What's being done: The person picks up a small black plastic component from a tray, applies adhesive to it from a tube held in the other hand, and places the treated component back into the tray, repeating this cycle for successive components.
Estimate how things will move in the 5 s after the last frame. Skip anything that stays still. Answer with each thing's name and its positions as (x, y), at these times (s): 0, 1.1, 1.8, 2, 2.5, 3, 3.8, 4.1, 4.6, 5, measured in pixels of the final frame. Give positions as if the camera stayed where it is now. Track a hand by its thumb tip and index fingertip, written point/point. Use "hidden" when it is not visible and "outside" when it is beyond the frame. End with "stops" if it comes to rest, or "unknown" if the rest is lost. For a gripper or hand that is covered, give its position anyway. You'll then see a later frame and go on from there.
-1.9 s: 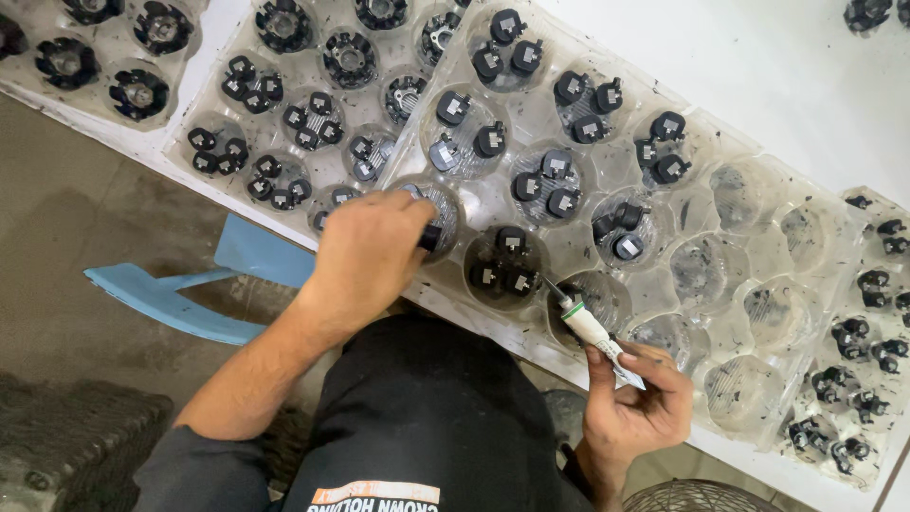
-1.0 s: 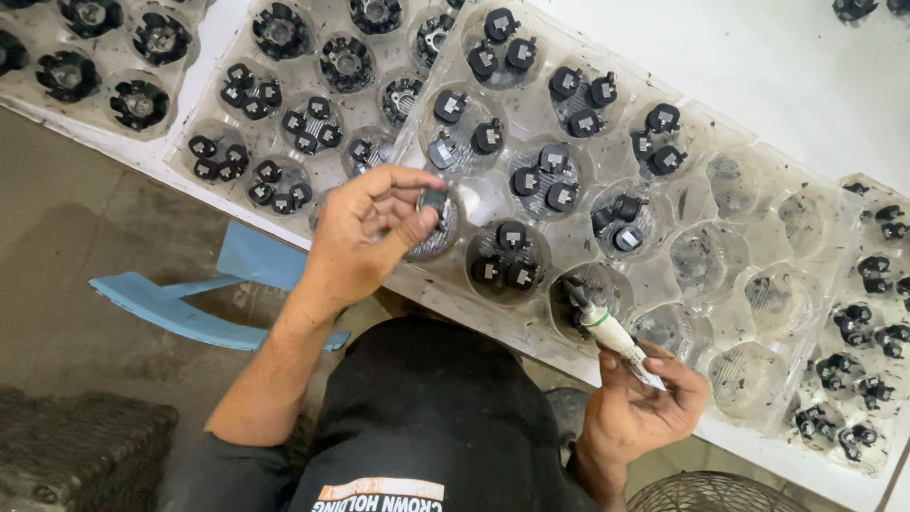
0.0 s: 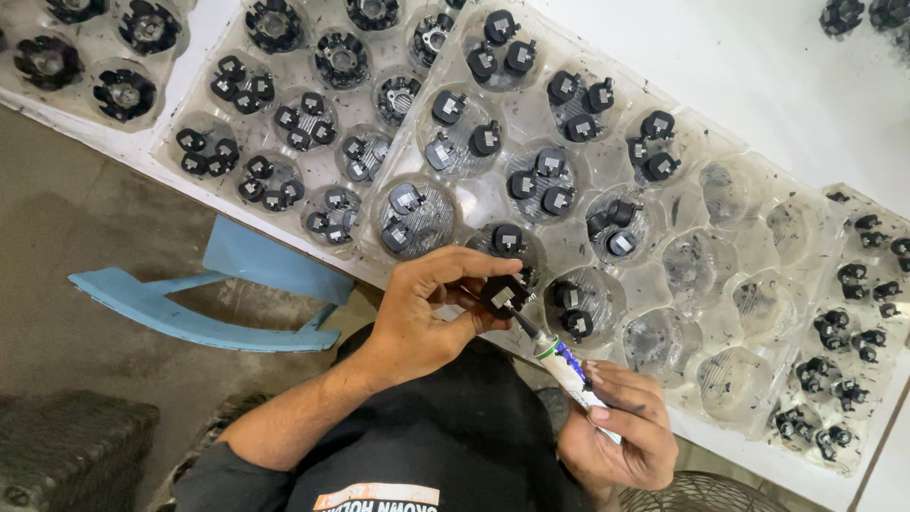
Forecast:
white adhesive tube with black nozzle: (569, 373) (577, 376) (585, 372) (586, 371) (587, 368) (704, 411) (681, 414) (691, 436) (686, 441) (681, 405)
small black plastic component: (505, 294) (513, 298) (523, 318) (525, 319) (522, 313) (440, 218) (431, 230) stops
small black plastic component: (620, 243) (620, 243) (620, 243) (620, 243) (620, 243) (620, 243) (620, 243) (620, 243) (614, 263) (608, 281)
left hand: (490, 313)/(516, 269) (516, 325)/(527, 273) (515, 343)/(538, 301) (513, 338)/(538, 303) (507, 322)/(532, 297) (429, 242)/(442, 200) (429, 253)/(431, 212) (485, 266)/(499, 225) (609, 257)/(605, 258) (576, 292)/(600, 262)
right hand: (569, 376)/(599, 401) (581, 374)/(615, 406) (582, 371)/(622, 404) (581, 370)/(620, 402) (582, 368)/(624, 397) (705, 415)/(752, 463) (682, 415)/(718, 465) (692, 435)/(727, 493) (690, 449)/(713, 496) (682, 424)/(706, 428)

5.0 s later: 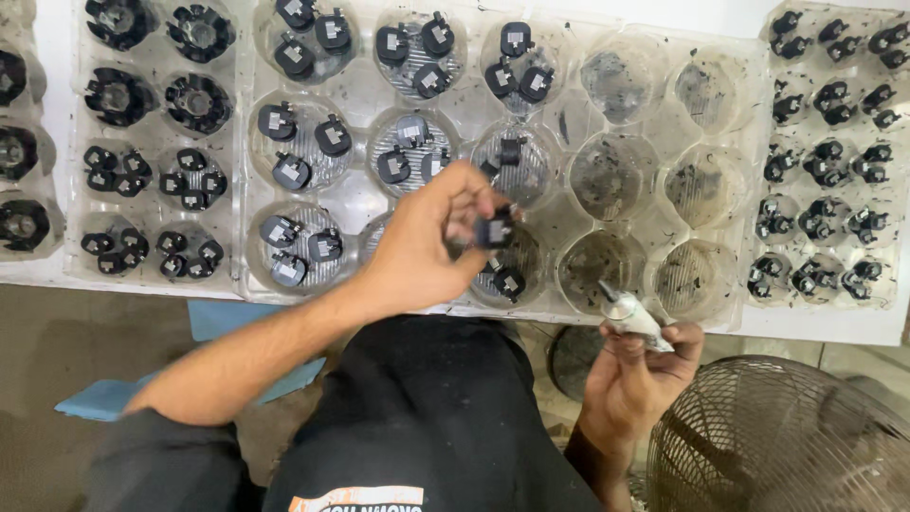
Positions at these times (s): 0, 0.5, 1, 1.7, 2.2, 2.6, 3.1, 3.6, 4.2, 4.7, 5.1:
white adhesive tube with black nozzle: (634, 319) (558, 343) (532, 347) (524, 346) (524, 352) (562, 353) (534, 341) (533, 344) (591, 331) (638, 346) (643, 349)
small black plastic component: (493, 230) (459, 286) (446, 286) (438, 283) (438, 286) (459, 302) (454, 308) (457, 307) (458, 260) (522, 190) (529, 186)
left hand: (481, 249)/(484, 212) (469, 304)/(477, 261) (449, 310)/(455, 256) (447, 307)/(451, 253) (455, 310)/(452, 254) (465, 326)/(472, 273) (450, 327)/(467, 280) (448, 322)/(467, 280) (463, 278)/(464, 234) (504, 206)/(524, 178) (504, 203)/(513, 151)
right hand: (636, 339)/(666, 332) (567, 347)/(612, 367) (541, 345)/(574, 372) (526, 344)/(559, 370) (532, 348)/(565, 376) (560, 348)/(608, 370) (534, 339)/(577, 362) (534, 341)/(572, 363) (587, 336)/(638, 356) (633, 353)/(682, 373) (635, 355)/(683, 378)

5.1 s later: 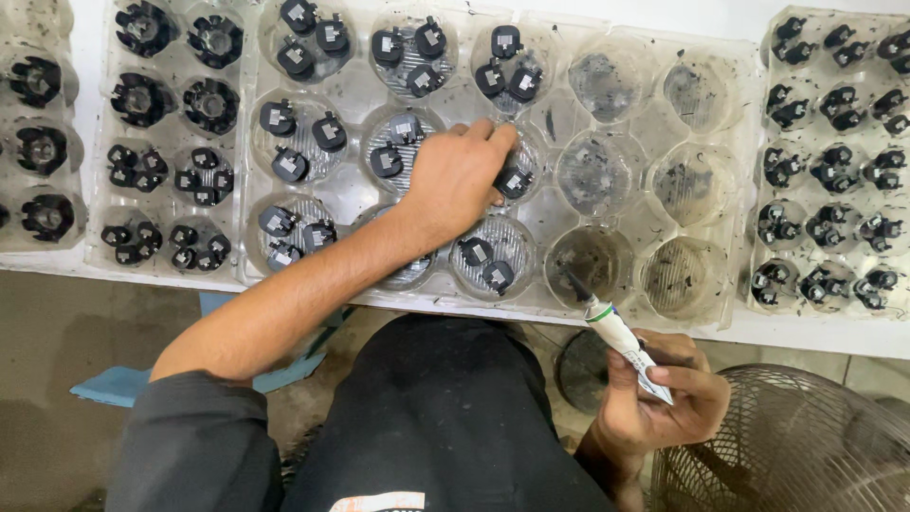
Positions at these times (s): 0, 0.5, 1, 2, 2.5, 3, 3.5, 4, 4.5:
white adhesive tube with black nozzle: (621, 340) (615, 336) (621, 308) (553, 340) (542, 338) (542, 336) (542, 331) (544, 325) (539, 323)
small black plastic component: hidden hidden (460, 254) (459, 275) (455, 272) (457, 267) (457, 263) (476, 282) (469, 281)
left hand: (493, 198)/(500, 147) (493, 157)/(504, 124) (469, 271)/(482, 232) (458, 298)/(468, 249) (458, 297)/(467, 246) (459, 295)/(468, 240) (466, 288)/(469, 236) (474, 300)/(490, 261) (458, 288)/(484, 264)
right hand: (613, 346)/(660, 369) (609, 346)/(658, 364) (619, 332)/(657, 336) (560, 340)/(602, 360) (546, 332)/(588, 360) (554, 334)/(590, 366) (546, 329)/(590, 360) (551, 321)/(590, 356) (541, 322)/(582, 356)

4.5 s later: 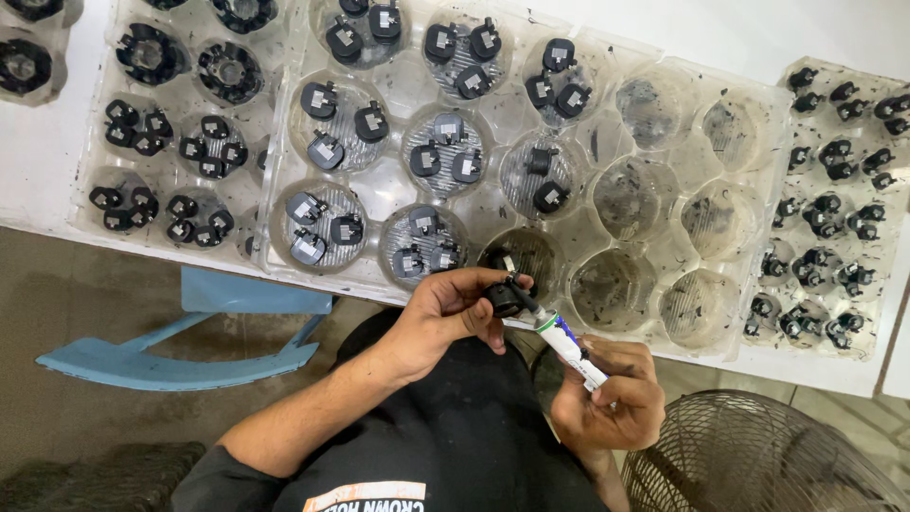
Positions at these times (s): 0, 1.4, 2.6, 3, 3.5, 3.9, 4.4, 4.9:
white adhesive tube with black nozzle: (566, 346) (706, 310) (607, 342) (564, 368) (533, 361) (532, 361) (533, 361) (540, 357)
small black plastic component: (503, 297) (530, 182) (521, 187) stops
small black plastic component: (539, 161) (539, 161) (487, 277) (481, 303) (465, 300) (463, 297) (462, 291) (476, 302)
left hand: (488, 302)/(512, 279) (538, 208)/(509, 175) (498, 301)/(495, 250) (487, 325)/(496, 277) (457, 320)/(471, 273) (460, 319)/(473, 268) (459, 314)/(468, 262) (476, 323)/(493, 283)
right hand: (568, 345)/(607, 383) (698, 321)/(748, 343) (604, 351)/(646, 365) (560, 366)/(599, 400) (536, 359)/(565, 397) (538, 356)/(562, 403) (540, 362)/(561, 408) (547, 356)/(571, 397)

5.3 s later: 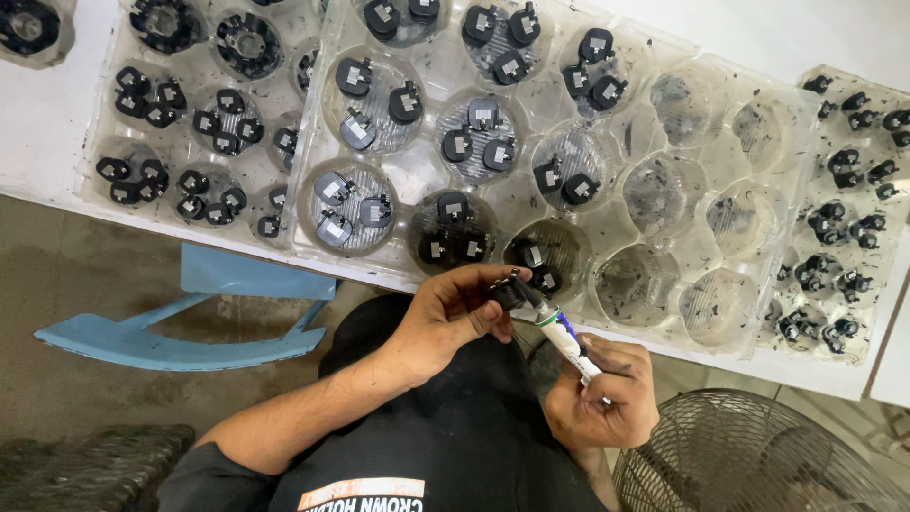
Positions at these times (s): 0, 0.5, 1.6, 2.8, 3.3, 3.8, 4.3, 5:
white adhesive tube with black nozzle: (566, 343) (573, 342) (705, 370) (681, 339) (650, 360) (642, 365) (642, 369) (657, 369)
small black plastic component: (509, 292) (515, 293) (572, 149) (576, 142) stops
small black plastic component: (529, 255) (529, 255) (529, 255) (594, 260) (590, 281) (582, 287) (577, 289) (579, 301)
left hand: (500, 309)/(520, 274) (498, 296)/(522, 273) (545, 146)/(584, 137) (600, 275)/(590, 242) (575, 301)/(610, 252) (576, 304)/(602, 258) (572, 310)/(598, 262) (581, 323)/(594, 278)
right hand: (573, 340)/(591, 389) (579, 341)/(602, 392) (690, 368)/(744, 398) (679, 344)/(736, 361) (639, 352)/(703, 387) (640, 361)/(680, 397) (643, 367)/(676, 410) (648, 372)/(708, 406)

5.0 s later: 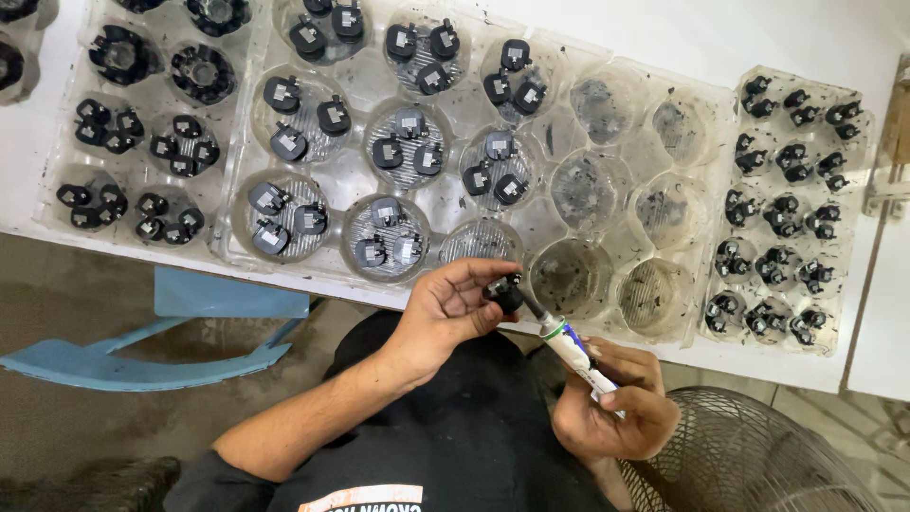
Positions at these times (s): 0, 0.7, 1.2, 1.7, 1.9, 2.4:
white adhesive tube with black nozzle: (573, 354) (569, 349) (577, 344) (604, 343) (611, 340) (616, 304)
small black plastic component: (505, 294) (508, 302) (499, 293) (471, 246) (474, 240) (476, 236)
left hand: (501, 313)/(513, 270) (498, 315)/(520, 284) (496, 304)/(504, 267) (462, 259)/(475, 231) (462, 253)/(476, 231) (512, 280)/(468, 280)
right hand: (567, 358)/(618, 385) (566, 345)/(607, 380) (574, 346)/(619, 378) (595, 346)/(643, 373) (602, 341)/(649, 368) (609, 313)/(657, 331)

